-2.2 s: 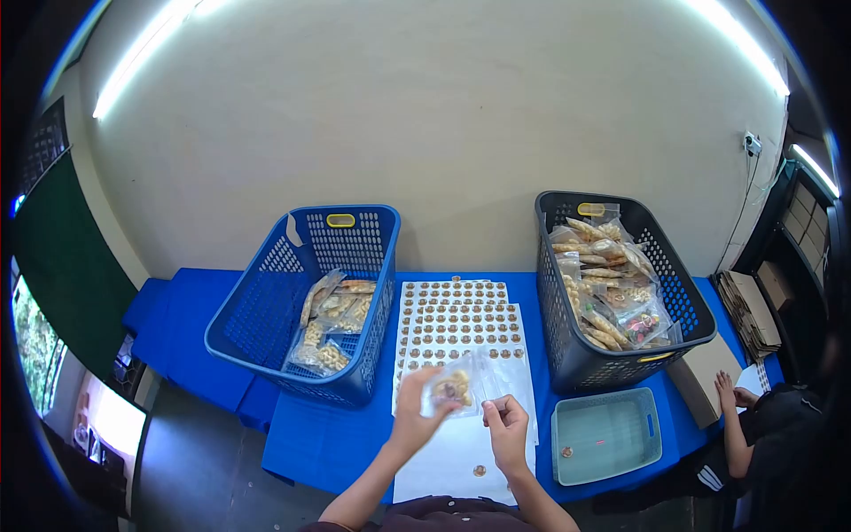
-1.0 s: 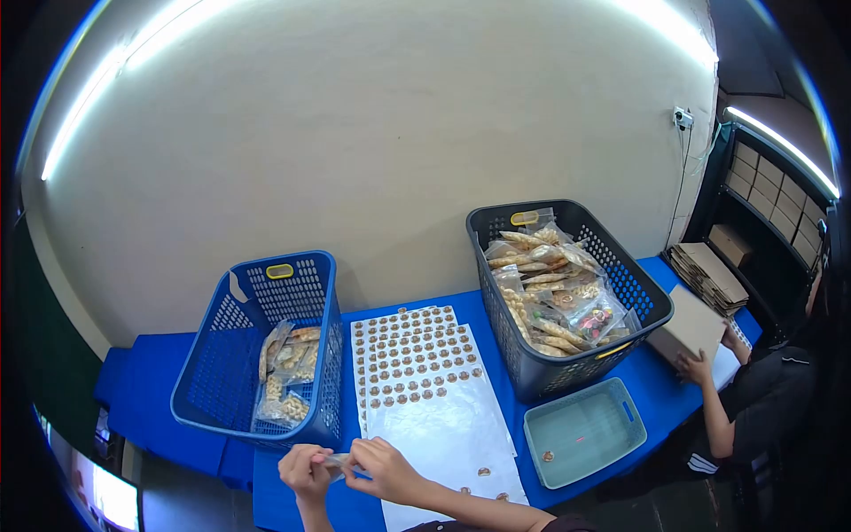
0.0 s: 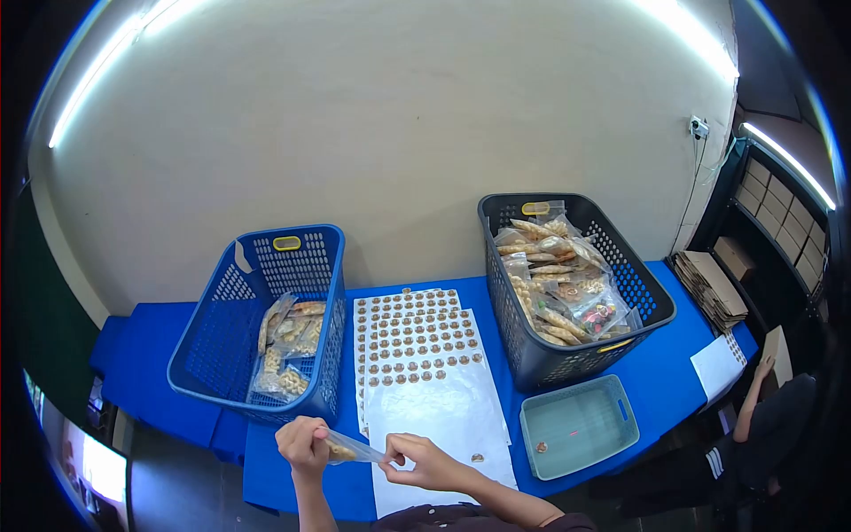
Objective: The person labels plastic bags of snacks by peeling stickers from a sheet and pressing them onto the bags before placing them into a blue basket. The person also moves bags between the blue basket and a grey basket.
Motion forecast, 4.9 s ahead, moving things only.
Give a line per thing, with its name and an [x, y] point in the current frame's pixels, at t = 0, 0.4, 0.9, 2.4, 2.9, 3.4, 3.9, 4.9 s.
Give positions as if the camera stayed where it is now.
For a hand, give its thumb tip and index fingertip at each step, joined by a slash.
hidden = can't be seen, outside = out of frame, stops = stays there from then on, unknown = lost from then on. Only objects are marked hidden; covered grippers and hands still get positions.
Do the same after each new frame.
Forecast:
clear zip bag of snacks: [346, 451] [359, 440] [395, 392] [423, 420] [564, 298] stops
clear zip bag of snacks: [290, 382] [290, 382] [290, 382] [290, 382] [290, 382] [290, 382] [290, 382] [287, 291]
left hand: [312, 421]/[314, 426] [304, 400]/[324, 402] [431, 418]/[414, 394] [375, 453]/[379, 437] [300, 453]/[307, 446] [191, 389]/[197, 383] [281, 329]/[283, 323] [293, 311]/[286, 306]
right hand: [385, 471]/[395, 466] [392, 470]/[388, 448] [417, 448]/[425, 411] [457, 451]/[451, 453] [540, 359]/[528, 358] [413, 437]/[407, 440] [423, 429]/[417, 430] [431, 446]/[426, 445]

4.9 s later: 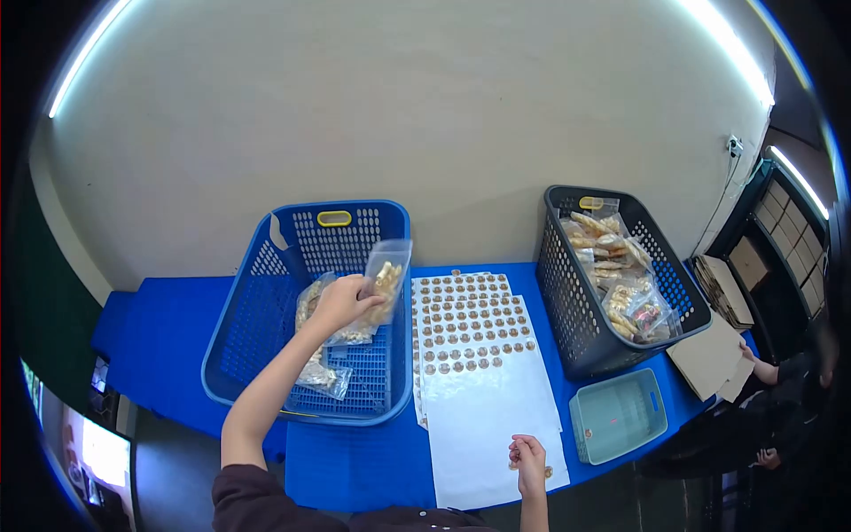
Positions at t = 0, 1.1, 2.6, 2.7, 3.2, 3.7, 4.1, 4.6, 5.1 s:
clear zip bag of snacks: [383, 283] [514, 443] [476, 415] [473, 419] [458, 439] [450, 443] [461, 430] [462, 432] [488, 421]
left hand: [381, 305]/[368, 298] [496, 450]/[494, 450] [478, 425]/[470, 420] [475, 431]/[468, 426] [464, 449]/[455, 443] [457, 452]/[447, 445] [465, 439]/[456, 433] [469, 443]/[459, 437] [491, 433]/[481, 425]
right hand: [518, 440]/[513, 440] [533, 473]/[529, 468] [493, 384]/[501, 358] [493, 384]/[500, 358] [495, 383]/[500, 358] [494, 383]/[501, 354] [493, 384]/[501, 356] [494, 384]/[501, 361] [495, 386]/[496, 369]

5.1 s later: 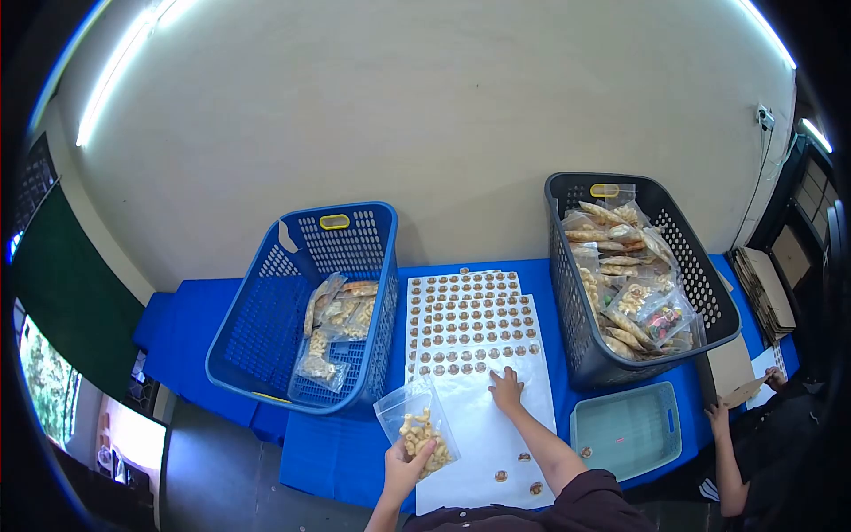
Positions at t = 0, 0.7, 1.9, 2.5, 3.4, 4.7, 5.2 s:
clear zip bag of snacks: [419, 430] [454, 437] [473, 451] [476, 451] [472, 448] stops
round brown sticker: [508, 370] [508, 412] [478, 456] [479, 455] [476, 456] stops
left hand: [432, 442]/[428, 432] [447, 445]/[448, 432] [471, 462]/[471, 444] [475, 461]/[474, 449] [462, 456]/[466, 443] [455, 454]/[462, 446] [461, 460]/[467, 445]
right hand: [489, 391]/[492, 374] [517, 418]/[512, 404] [488, 463]/[512, 442] [489, 464]/[515, 443] [491, 460]/[502, 448] [466, 470]/[478, 447] [480, 456]/[481, 443]

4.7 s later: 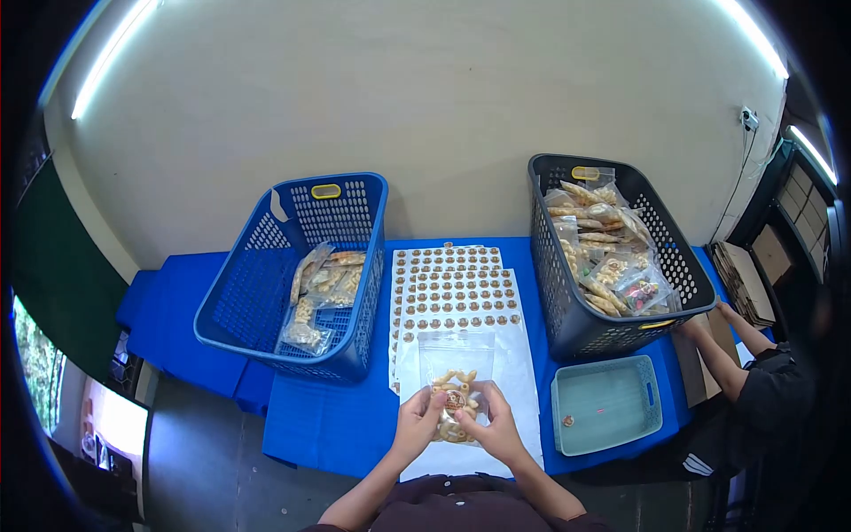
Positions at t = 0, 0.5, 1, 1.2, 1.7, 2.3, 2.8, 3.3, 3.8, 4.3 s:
round brown sticker: [455, 399] [459, 396] [474, 396] [467, 394] [458, 390] [470, 397] [456, 392] [471, 390] [457, 391] [449, 396]
left hand: [444, 396]/[450, 391] [450, 402]/[455, 390] [473, 407]/[468, 388] [461, 403]/[458, 386] [446, 382]/[451, 378] [464, 399]/[462, 387] [447, 378]/[452, 385] [464, 398]/[459, 384] [449, 389]/[451, 378] [422, 352]/[426, 350]
right hand: [455, 413]/[466, 390] [468, 398]/[469, 387] [480, 384]/[482, 393] [476, 381]/[475, 385] [463, 402]/[467, 388] [478, 389]/[482, 390] [464, 399]/[469, 388] [478, 382]/[478, 388] [459, 394]/[462, 382] [457, 406]/[459, 387]

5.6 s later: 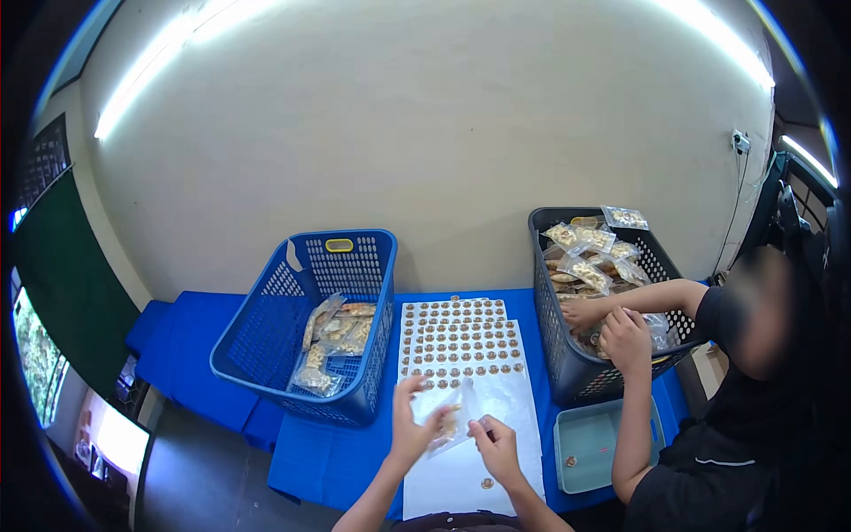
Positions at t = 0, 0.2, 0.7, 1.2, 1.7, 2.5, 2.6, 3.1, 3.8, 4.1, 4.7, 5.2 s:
clear zip bag of snacks: [449, 418] [475, 424] [454, 426] [418, 425] [414, 426] [434, 406] [435, 404] [457, 424] [435, 422] [447, 393] [570, 301] hidden
round brown sticker: hidden hidden hidden hidden hidden hidden hidden [461, 431] [437, 427] hidden hidden hidden
left hand: [448, 408]/[425, 381] [481, 447]/[476, 418] [446, 414]/[446, 417] [410, 399]/[411, 403] [402, 390]/[404, 395] [432, 435]/[414, 403] [426, 428]/[410, 403] [432, 447]/[432, 434] [415, 450]/[417, 446] [395, 446]/[397, 429] [293, 420]/[301, 415] [234, 346]/[243, 340]
right hand: [473, 424]/[472, 436] [476, 424]/[472, 420] [459, 423]/[464, 414] [430, 436]/[438, 438] [431, 439]/[434, 439] [462, 414]/[457, 417] [470, 410]/[468, 407] [504, 414]/[505, 411] [434, 451]/[433, 436] [435, 431]/[437, 414] [524, 331]/[527, 329] [312, 361]/[308, 368]

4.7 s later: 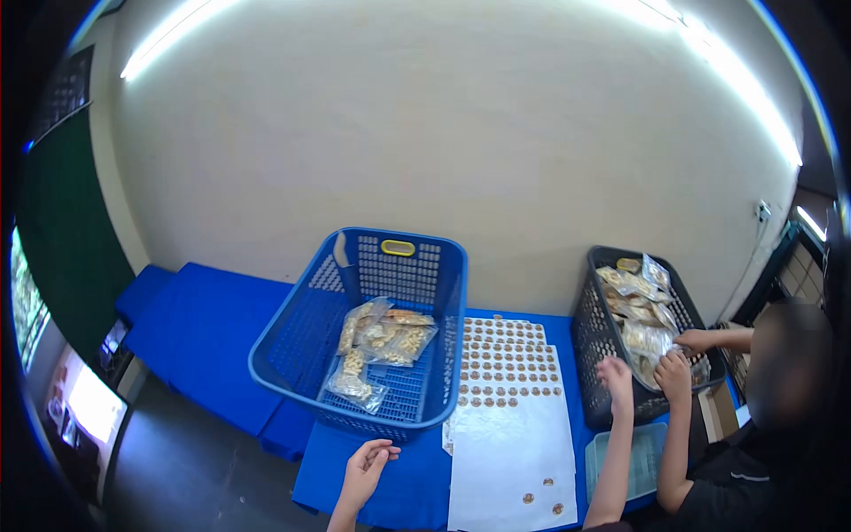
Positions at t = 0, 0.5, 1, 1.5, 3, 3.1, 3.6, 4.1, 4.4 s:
clear zip bag of snacks: [352, 362] [352, 362] [352, 362] [352, 362] [479, 442] [484, 459] [400, 457] [387, 475] [395, 474]
left hand: [386, 450]/[391, 442] [324, 365]/[333, 358] [375, 346]/[373, 342] [348, 406]/[356, 395] [498, 475]/[490, 450] [500, 480]/[496, 465] [444, 474]/[436, 452] [433, 485]/[414, 466] [439, 487]/[423, 469]
right hand: [605, 363]/[604, 360] [422, 387]/[413, 393] [403, 391]/[413, 389] [399, 393]/[408, 391] [511, 475]/[498, 465] [504, 492]/[495, 481] [510, 443]/[508, 442] [511, 409]/[518, 399] [511, 410]/[516, 403]

